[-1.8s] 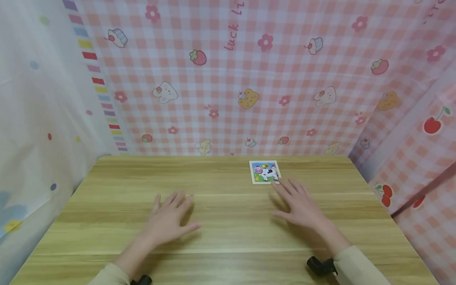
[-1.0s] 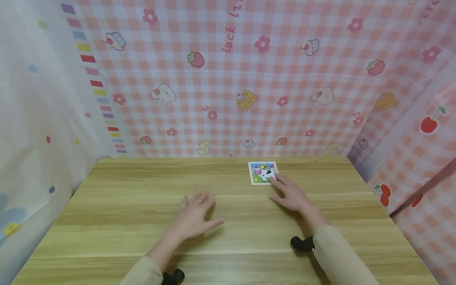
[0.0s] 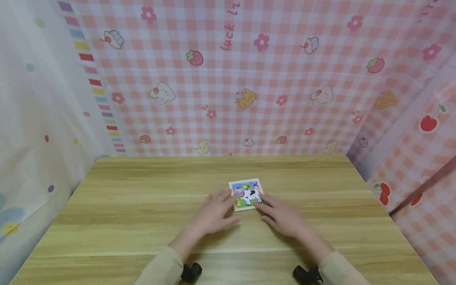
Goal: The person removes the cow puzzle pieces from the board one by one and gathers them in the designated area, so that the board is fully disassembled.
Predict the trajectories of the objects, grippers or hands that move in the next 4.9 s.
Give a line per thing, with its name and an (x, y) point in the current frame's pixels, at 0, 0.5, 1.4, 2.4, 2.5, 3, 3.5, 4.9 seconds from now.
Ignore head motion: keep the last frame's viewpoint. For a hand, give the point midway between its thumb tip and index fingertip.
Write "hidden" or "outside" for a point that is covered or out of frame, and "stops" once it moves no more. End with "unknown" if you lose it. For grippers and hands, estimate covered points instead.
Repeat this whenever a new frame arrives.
wooden cow puzzle board: (247, 195) (236, 206) (232, 211) (232, 211) (232, 211) (231, 217) stops
blue puzzle piece with cow ear: (237, 188) (237, 188) (237, 188) (237, 188) (237, 188) (214, 207) stops
left hand: (238, 203) (235, 210) (225, 218) (221, 217) (221, 218) (219, 223) stops
right hand: (255, 207) (246, 222) (235, 198) (221, 196) (221, 196) (219, 202) (218, 202) (216, 205)

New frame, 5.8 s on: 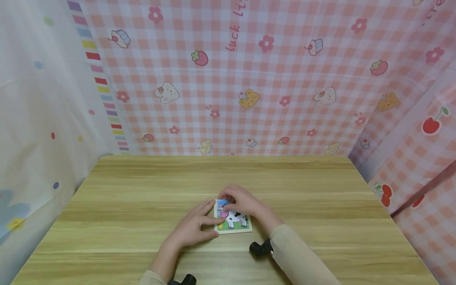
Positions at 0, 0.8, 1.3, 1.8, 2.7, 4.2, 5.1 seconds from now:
blue puzzle piece with cow ear: (222, 203) (231, 198) (263, 190) (276, 190) (274, 191) hidden (279, 191)
right hand: (220, 201) (231, 194) (259, 184) (271, 184) (269, 185) (266, 182) (228, 205)

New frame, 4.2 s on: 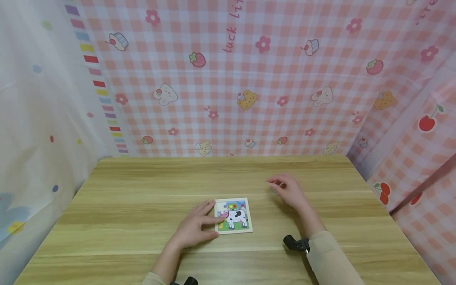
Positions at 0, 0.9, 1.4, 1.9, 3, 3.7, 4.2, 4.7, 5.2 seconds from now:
puzzle piece with yellow and green pattern: (232, 206) (232, 206) (232, 207) (232, 206) (232, 206) (231, 205) (234, 202) (261, 199) (284, 195)
right hand: (265, 182) (227, 205) (227, 207) (226, 206) (227, 204) (228, 202) (232, 197) (258, 194) (282, 191)

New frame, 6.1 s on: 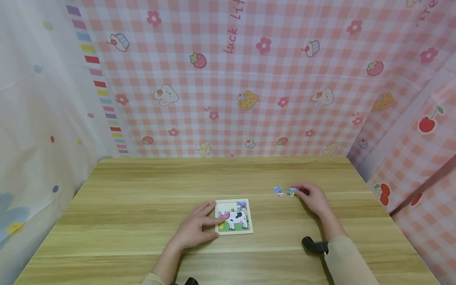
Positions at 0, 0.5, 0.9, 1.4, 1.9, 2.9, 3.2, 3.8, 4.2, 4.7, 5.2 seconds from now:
right hand: (290, 187) (289, 186) (289, 186) (292, 184) (292, 185) (247, 202) (239, 207) (238, 209) (238, 208) (238, 208) (237, 204)

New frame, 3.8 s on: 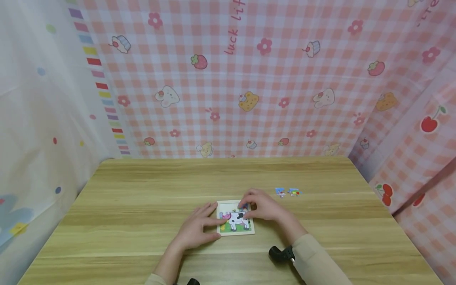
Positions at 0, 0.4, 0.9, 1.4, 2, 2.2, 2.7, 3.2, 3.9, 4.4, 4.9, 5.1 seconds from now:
blue puzzle piece with red roof: (244, 207) (244, 207) (244, 207) (243, 207) (244, 206) (244, 205) (247, 204) (271, 202) (303, 200) (310, 197) (309, 194) (308, 194)
right hand: (239, 210) (239, 209) (239, 208) (238, 204) (238, 204) (239, 202) (242, 200) (266, 196) (298, 192) (304, 189) stops

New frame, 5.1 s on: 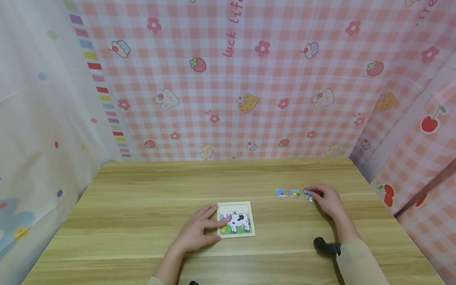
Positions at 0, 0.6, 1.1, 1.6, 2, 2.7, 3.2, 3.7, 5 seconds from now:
right hand: (303, 188) (302, 187) (305, 185) (312, 182) (299, 186) (245, 207) (231, 212) (229, 213) (227, 215)

